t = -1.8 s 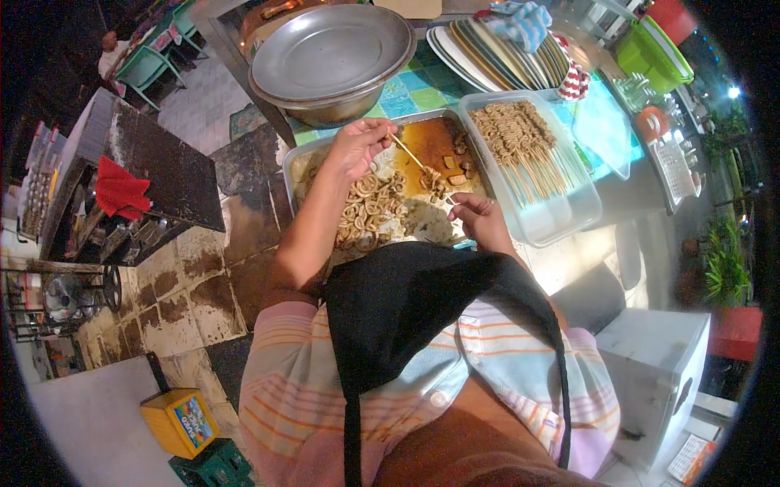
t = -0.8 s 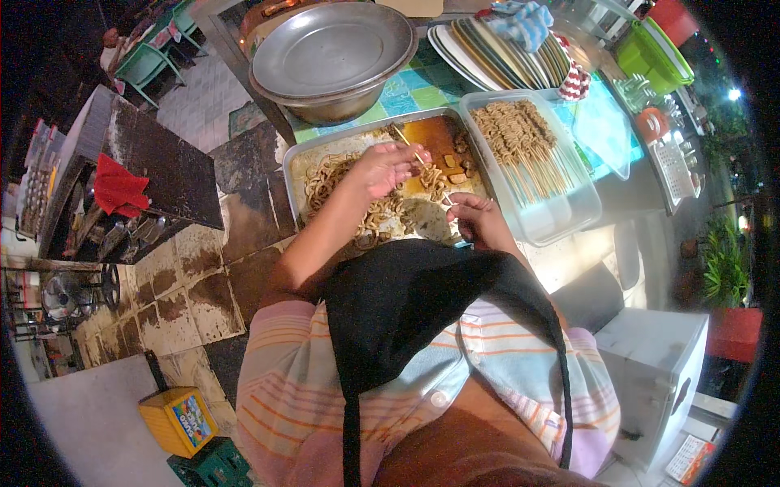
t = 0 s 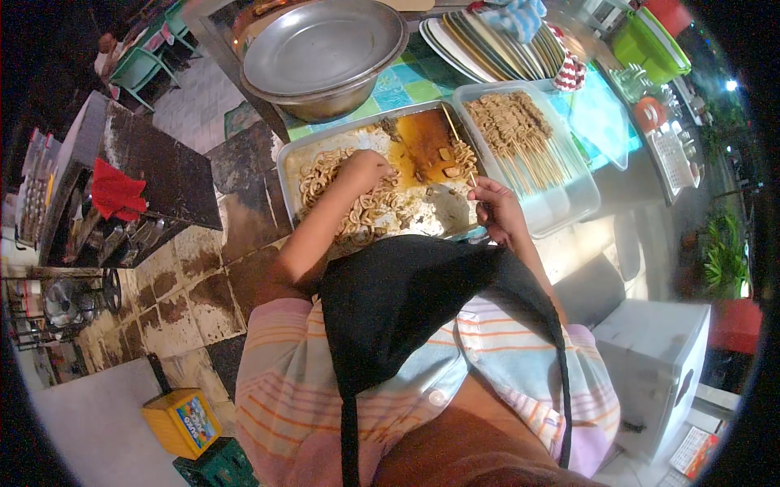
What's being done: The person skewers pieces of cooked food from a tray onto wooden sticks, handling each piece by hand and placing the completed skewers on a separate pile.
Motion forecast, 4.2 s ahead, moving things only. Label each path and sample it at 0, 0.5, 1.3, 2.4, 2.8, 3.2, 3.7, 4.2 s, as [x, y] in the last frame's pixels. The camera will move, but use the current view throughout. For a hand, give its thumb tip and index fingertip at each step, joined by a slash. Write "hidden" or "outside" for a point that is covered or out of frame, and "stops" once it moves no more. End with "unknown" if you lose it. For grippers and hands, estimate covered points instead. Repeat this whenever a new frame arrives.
wooden skewer with food: [461, 150] [457, 157] [444, 161] [444, 164] [447, 161] [449, 163] [434, 164] [432, 165]
long cooked intestine strand: hidden hidden hidden hidden hidden [404, 165] [396, 145] [392, 149]
left hand: [384, 174]/[383, 170] [390, 176]/[384, 174] [391, 126]/[390, 129] [385, 145]/[385, 145] [407, 178]/[400, 173] [403, 164]/[406, 161] [393, 133]/[402, 129] [394, 135]/[402, 132]

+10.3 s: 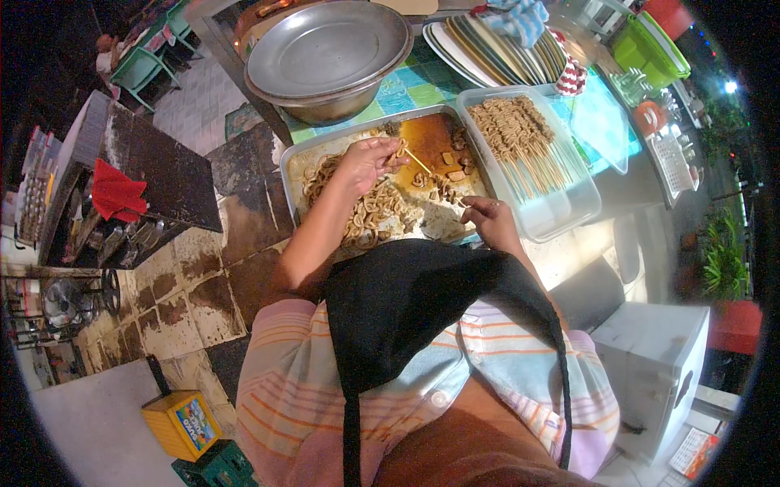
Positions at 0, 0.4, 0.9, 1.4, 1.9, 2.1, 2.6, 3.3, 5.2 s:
long cooked intestine strand: [400, 151] [398, 152] [408, 137] [399, 146] [404, 142] [396, 145] [397, 148] [398, 151] [428, 169]
left hand: [393, 145]/[396, 144] [395, 144]/[399, 144] [387, 139]/[403, 149] [385, 136]/[392, 134] [391, 150]/[392, 140] [381, 139]/[380, 134] [387, 142]/[387, 136] [388, 144]/[390, 139] [424, 153]/[430, 153]

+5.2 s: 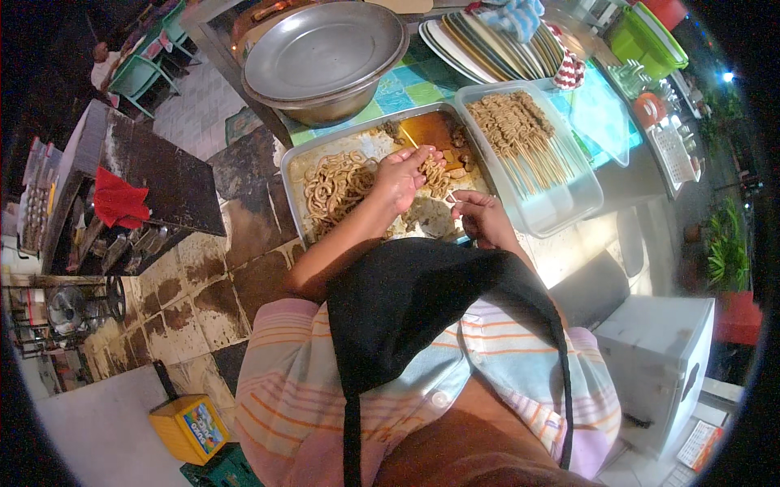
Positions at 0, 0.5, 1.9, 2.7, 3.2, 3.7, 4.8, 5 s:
wooden skewer with food: [430, 167] [462, 154] [442, 169] [434, 175] stops
long cooked intestine strand: [429, 167] [461, 154] hidden hidden hidden hidden hidden hidden
looped cooked intestine strand: hidden [392, 142] [399, 150] [399, 152] [399, 148] [394, 142] [402, 155] [402, 146]
left hand: [425, 151]/[430, 151] [389, 140]/[390, 129] [395, 141]/[396, 133] [395, 143]/[393, 135] [394, 141]/[389, 131] [392, 135]/[393, 134] [396, 144]/[399, 139] [390, 136]/[399, 136]
right hand: [462, 207]/[453, 196] [477, 194]/[472, 187] [475, 210]/[471, 201] [472, 211]/[467, 202] [472, 210]/[467, 202] [467, 207]/[462, 199] stops

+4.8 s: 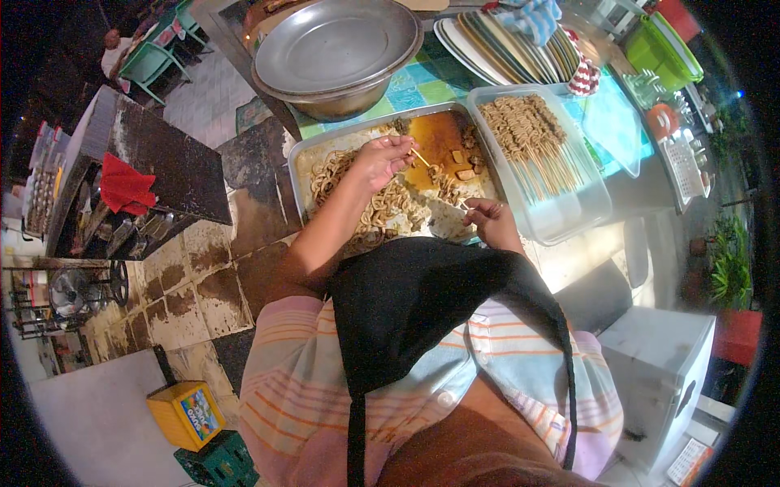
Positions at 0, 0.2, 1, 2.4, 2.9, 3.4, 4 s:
looped cooked intestine strand: [411, 153] [412, 145] [427, 165] [425, 150] [415, 144] [407, 148] [406, 146]
left hand: [406, 142]/[409, 137] [400, 134]/[409, 134] [427, 152]/[426, 152] [420, 145]/[411, 136] [427, 153]/[422, 140] [409, 137]/[408, 131] [400, 135]/[401, 129]

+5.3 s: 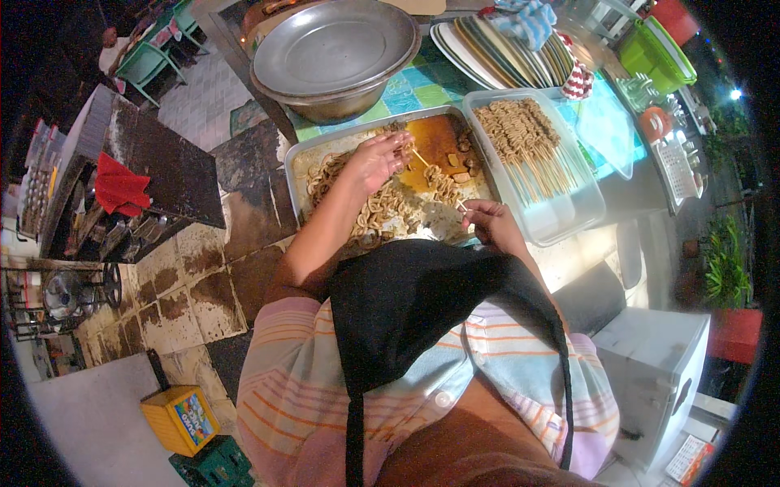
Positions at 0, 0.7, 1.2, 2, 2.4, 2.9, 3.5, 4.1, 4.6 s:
wooden skewer with food: [438, 177] [443, 173] [469, 161] [452, 155] [450, 157] [447, 159] [452, 162] [449, 173] [443, 178]
looped cooked intestine strand: [407, 149] [431, 157] [464, 149] hidden hidden hidden hidden hidden hidden
left hand: [401, 138]/[405, 134] [421, 149]/[424, 147] [384, 166]/[381, 162] [409, 104]/[415, 101] [410, 115]/[418, 109] [407, 115]/[415, 109] [390, 178]/[384, 172] [429, 148]/[428, 139] [411, 145]/[413, 142]
right hand: [470, 215]/[462, 208] [471, 212]/[463, 207] [487, 203]/[481, 196] [480, 202]/[477, 193] [479, 202]/[476, 195] [479, 203]/[474, 196] [480, 208]/[474, 199] [475, 207]/[468, 200] [475, 213]/[470, 207]

